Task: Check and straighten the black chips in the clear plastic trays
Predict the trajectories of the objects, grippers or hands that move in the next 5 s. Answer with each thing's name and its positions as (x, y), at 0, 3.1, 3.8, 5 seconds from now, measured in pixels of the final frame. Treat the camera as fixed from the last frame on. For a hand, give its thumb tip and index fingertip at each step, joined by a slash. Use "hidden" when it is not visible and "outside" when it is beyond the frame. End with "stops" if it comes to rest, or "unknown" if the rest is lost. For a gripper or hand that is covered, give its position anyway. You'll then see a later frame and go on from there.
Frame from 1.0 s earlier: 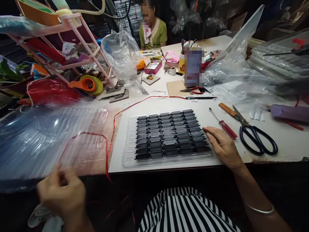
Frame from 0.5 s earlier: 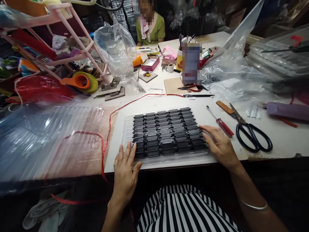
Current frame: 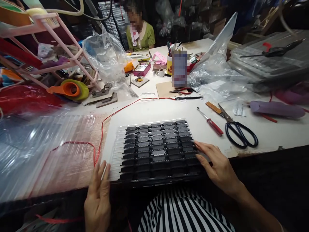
clear plastic tray of black chips: (155, 153) (164, 158) (159, 153) (157, 151)
left hand: (110, 177)/(103, 162) (107, 158)/(112, 146) (95, 158)/(111, 145) (105, 162)/(106, 147)

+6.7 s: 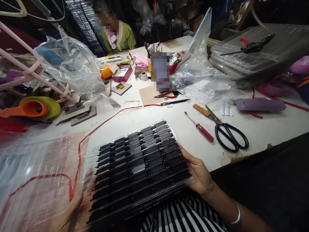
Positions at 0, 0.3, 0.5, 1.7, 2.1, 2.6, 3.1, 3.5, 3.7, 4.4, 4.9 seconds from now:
clear plastic tray of black chips: (135, 170) (135, 170) (137, 169) (137, 170) (148, 161) (147, 160) (144, 159) (139, 159) (140, 158) (134, 161) (134, 161)
left hand: (83, 194)/(88, 177) (86, 194)/(88, 172) (82, 194)/(87, 171) (86, 193)/(84, 173) (91, 190)/(92, 167) (90, 188)/(98, 167) (92, 191)/(93, 169) (91, 189)/(93, 168) (90, 189)/(92, 167) (90, 188)/(92, 167) (87, 184)/(92, 163)
right hand: (180, 149)/(173, 140) (180, 149)/(173, 141) (180, 148)/(173, 142) (180, 148)/(170, 146) (188, 142)/(174, 145) (192, 143)/(184, 139) (184, 145)/(175, 144) (191, 154)/(181, 144) (200, 170)/(193, 151) (179, 162)/(170, 149) (196, 161)/(188, 149)

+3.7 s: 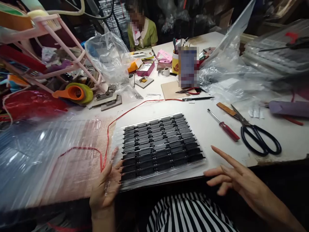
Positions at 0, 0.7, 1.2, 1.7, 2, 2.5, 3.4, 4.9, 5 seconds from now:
clear plastic tray of black chips: (157, 148) (155, 147) (155, 147) (151, 142) (152, 140) (151, 142) (158, 138) (152, 137) (152, 136)
left hand: (115, 164)/(116, 148) (114, 164)/(116, 147) (113, 160)/(116, 144) (100, 164)/(104, 147) (109, 164)/(107, 149) (106, 167)/(105, 153) (117, 165)/(116, 150) stops
right hand: (222, 166)/(212, 148) (201, 153)/(193, 141) (219, 156)/(210, 145) (199, 139)/(188, 137) (196, 141)/(190, 132) (197, 142)/(189, 135) (204, 139)/(196, 132) (198, 142)/(191, 136) (199, 142)/(192, 135)

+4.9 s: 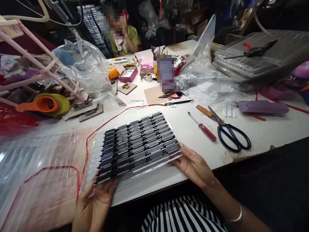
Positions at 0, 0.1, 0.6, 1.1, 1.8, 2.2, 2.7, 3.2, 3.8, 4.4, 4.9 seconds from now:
clear plastic tray of black chips: (135, 146) (136, 145) (138, 144) (140, 144) (141, 144) (140, 144) (135, 146) (133, 146) (139, 155) (144, 163) (147, 156)
left hand: (95, 181)/(95, 165) (96, 182)/(97, 165) (99, 181)/(100, 166) (100, 180)/(103, 165) (101, 179)/(106, 165) (95, 180)/(103, 164) (91, 180)/(99, 164) (87, 179)/(95, 164) (92, 177)/(99, 163) (115, 178)/(108, 163) (126, 142)/(124, 130)
right hand: (181, 146)/(173, 141) (181, 146)/(174, 140) (183, 145)/(175, 140) (186, 144)/(175, 144) (185, 144)/(177, 141) (185, 143)/(174, 146) (185, 143)/(173, 150) (182, 143)/(172, 154) (168, 194)/(168, 212) (179, 148)/(172, 145) outside/(137, 221)

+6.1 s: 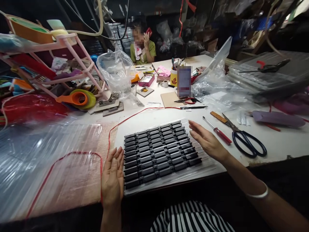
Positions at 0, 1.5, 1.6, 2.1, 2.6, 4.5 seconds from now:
clear plastic tray of black chips: (162, 153) (163, 146) (162, 147) (162, 147) (164, 144) (167, 148)
empty clear plastic tray: (68, 162) (68, 162) (68, 162) (68, 162) (68, 162) (103, 132)
left hand: (116, 159)/(116, 150) (108, 147)/(108, 136) (108, 148)/(107, 136) (106, 147)/(106, 136) (107, 146)/(109, 136) (80, 173)/(76, 162)
right hand: (189, 135)/(187, 122) (197, 120)/(193, 117) (197, 120)/(193, 117) (199, 119)/(194, 115) (199, 119)/(195, 116) (215, 140)/(205, 128)

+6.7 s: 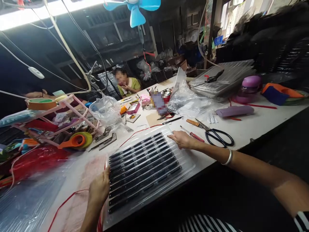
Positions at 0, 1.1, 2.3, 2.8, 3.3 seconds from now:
clear plastic tray of black chips: (145, 169) (157, 166) (157, 165) (156, 164) (159, 163)
empty clear plastic tray: (147, 166) (156, 163) (79, 199) stops
right hand: (166, 134)/(172, 140) (181, 145)/(180, 138) (182, 150)/(179, 149) (182, 158)/(181, 160) unknown

